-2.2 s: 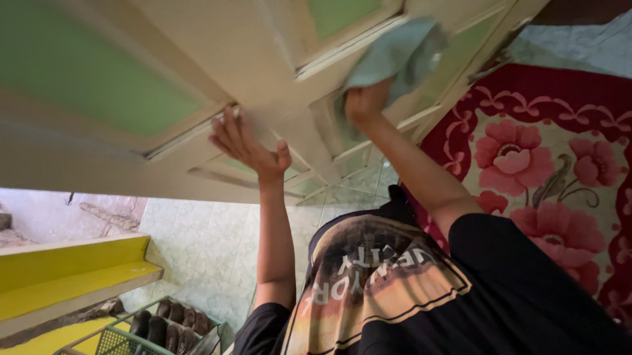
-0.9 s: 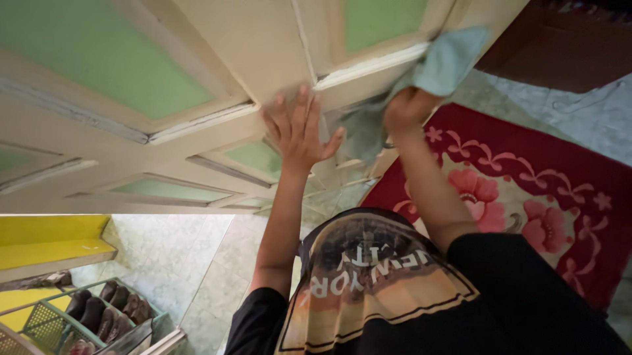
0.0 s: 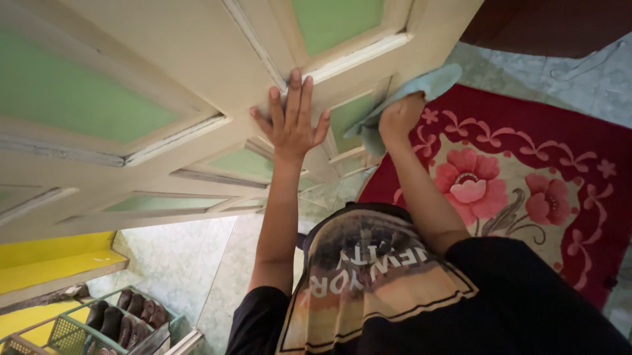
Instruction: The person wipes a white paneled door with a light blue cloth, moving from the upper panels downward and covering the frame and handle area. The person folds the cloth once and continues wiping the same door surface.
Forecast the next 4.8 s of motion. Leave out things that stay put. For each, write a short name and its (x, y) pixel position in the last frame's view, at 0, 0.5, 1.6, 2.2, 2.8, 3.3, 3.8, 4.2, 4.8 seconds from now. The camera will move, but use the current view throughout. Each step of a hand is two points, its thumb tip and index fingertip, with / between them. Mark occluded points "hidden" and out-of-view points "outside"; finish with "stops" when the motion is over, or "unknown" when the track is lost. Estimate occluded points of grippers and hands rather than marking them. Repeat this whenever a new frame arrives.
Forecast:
light blue cloth: (407, 97) (376, 72) (320, 156) (296, 129) (294, 157) (349, 122) (319, 107) (327, 137) (313, 208)
left hand: (326, 106)/(306, 77) (315, 120)/(296, 98) (244, 152)/(232, 144) (246, 176)/(229, 164) (249, 200)/(221, 193) (255, 207)/(232, 194) (255, 212)/(235, 197) (256, 217)/(238, 200) (287, 208)/(293, 198)
right hand: (397, 95)/(404, 80) (328, 97)/(340, 67) (296, 178)/(284, 177) (285, 149)/(279, 145) (272, 176)/(253, 172) (323, 120)/(322, 108) (318, 111)/(315, 99) (325, 132)/(330, 122) (326, 193)/(313, 185)

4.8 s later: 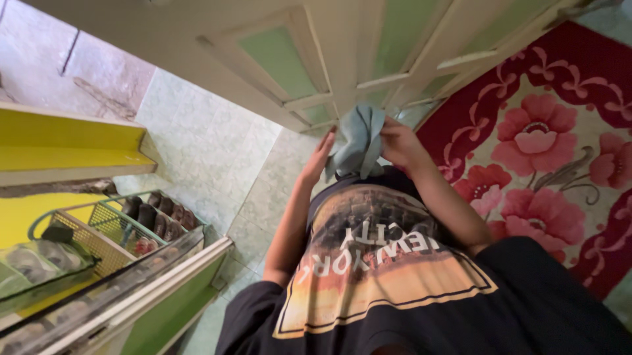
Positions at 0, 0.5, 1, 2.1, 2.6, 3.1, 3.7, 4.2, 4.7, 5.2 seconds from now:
light blue cloth: (358, 141) (406, 156) (415, 165) (340, 167) (317, 182) (316, 170) (320, 184) (326, 182) (320, 183) (312, 161)
left hand: (330, 136)/(335, 128) (377, 163)/(375, 169) (383, 202)/(379, 170) (300, 196)/(288, 172) (271, 199)/(263, 182) (254, 190)/(249, 185) (320, 170)/(314, 166) (316, 183)/(316, 166) (289, 182)/(288, 171) (282, 170)/(275, 160)
right hand: (380, 126)/(366, 115) (434, 141)/(433, 120) (460, 141)/(447, 134) (388, 145)/(382, 140) (370, 176)/(362, 166) (366, 143)/(367, 147) (330, 167)/(321, 166) (349, 167)/(347, 146) (343, 181)/(335, 175) (353, 168)/(332, 154)

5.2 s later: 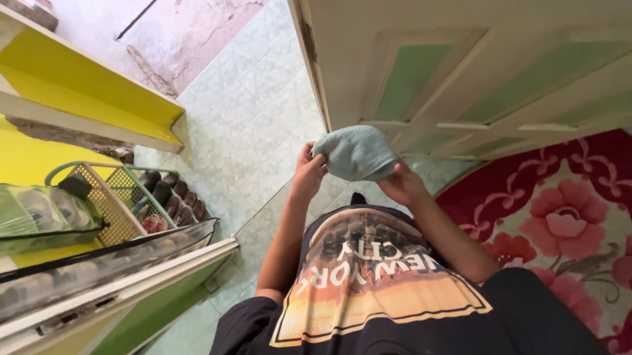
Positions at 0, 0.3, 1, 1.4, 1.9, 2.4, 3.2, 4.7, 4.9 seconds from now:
light blue cloth: (357, 153) (362, 150) (537, 6) outside outside (571, 23) outside outside (396, 6)
left hand: (325, 157)/(321, 146) (329, 150)/(325, 136) (393, 38)/outside (413, 24)/outside (416, 26)/outside (408, 32)/(393, 1) (387, 53)/(373, 10) (377, 31)/(376, 9) (371, 23)/(374, 2)
right hand: (395, 165)/(377, 151) (390, 145)/(385, 137) (511, 22)/(566, 2) (449, 3)/outside (459, 15)/outside (560, 23)/(587, 16) outside (418, 13)/outside (379, 34)/outside

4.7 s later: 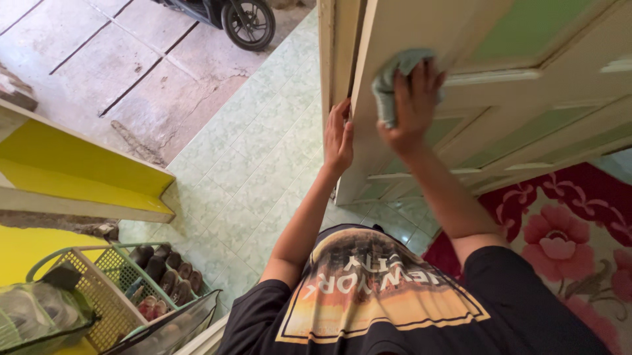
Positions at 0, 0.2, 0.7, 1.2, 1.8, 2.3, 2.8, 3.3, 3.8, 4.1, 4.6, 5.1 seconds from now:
light blue cloth: (401, 79) (363, 99) (369, 98) (379, 99) (489, 60) (402, 63) (369, 65) (344, 89) (396, 81) (437, 49) (429, 55) (398, 108)
left hand: (349, 122)/(346, 101) (343, 114)/(344, 95) (352, 116)/(345, 102) (356, 116)/(344, 93) (393, 134)/(388, 114) (383, 127)/(377, 101) (330, 150)/(291, 110) (317, 143)/(278, 101) (361, 132)/(342, 96) (386, 120)/(367, 83) (385, 134)/(367, 101) (381, 137)/(361, 101)
right hand: (384, 109)/(400, 76) (351, 121)/(354, 94) (358, 122)/(364, 94) (366, 116)/(369, 96) (467, 83)/(491, 50) (394, 81)/(392, 59) (335, 87)/(321, 70) (313, 104)/(303, 86) (400, 103)/(390, 80) (428, 78)/(436, 47) (405, 70)/(398, 60) (392, 118)/(389, 112)

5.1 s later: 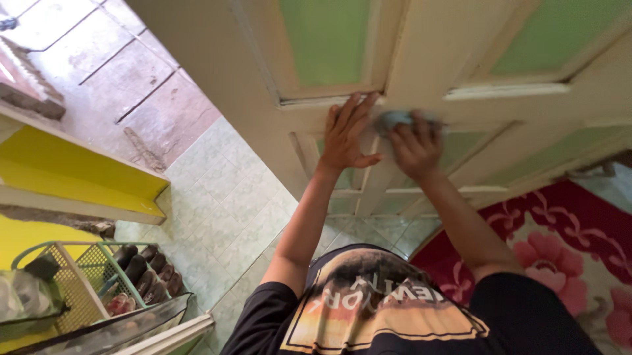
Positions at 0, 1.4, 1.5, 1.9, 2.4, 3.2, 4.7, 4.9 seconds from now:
light blue cloth: (403, 124) (463, 97) (466, 105) (350, 134) (405, 134) (366, 115) (376, 152) (360, 166)
left hand: (385, 151)/(367, 115) (370, 140)/(359, 110) (344, 138)/(335, 110) (315, 138)/(305, 120) (334, 147)/(321, 127) (337, 153)/(316, 133) (319, 204)/(314, 183) (324, 203)/(320, 182)
right hand: (397, 133)/(394, 127) (439, 110)/(463, 93) (447, 113)/(475, 100) (329, 149)/(330, 128) (383, 134)/(407, 127) (356, 133)/(357, 112) (353, 164)/(358, 152) (348, 177)/(346, 165)

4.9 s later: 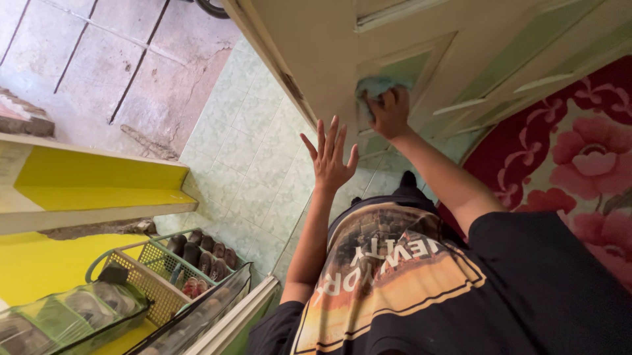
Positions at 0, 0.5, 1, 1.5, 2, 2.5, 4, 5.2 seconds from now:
light blue cloth: (380, 91) (426, 53) (408, 112) (514, 18) outside (405, 14) outside (496, 9)
left hand: (354, 146)/(343, 125) (355, 141)/(345, 120) (365, 140)/(360, 120) (372, 143)/(371, 123) (374, 143)/(373, 122) (367, 93)/(358, 69) (364, 64)/(337, 24) (459, 80)/(421, 33)
right hand: (370, 109)/(364, 96) (411, 72)/(424, 51) (412, 106)/(418, 100) (493, 34)/(511, 17) (445, 16)/outside (387, 45)/(387, 26) (457, 18)/outside (485, 43)/(479, 16)

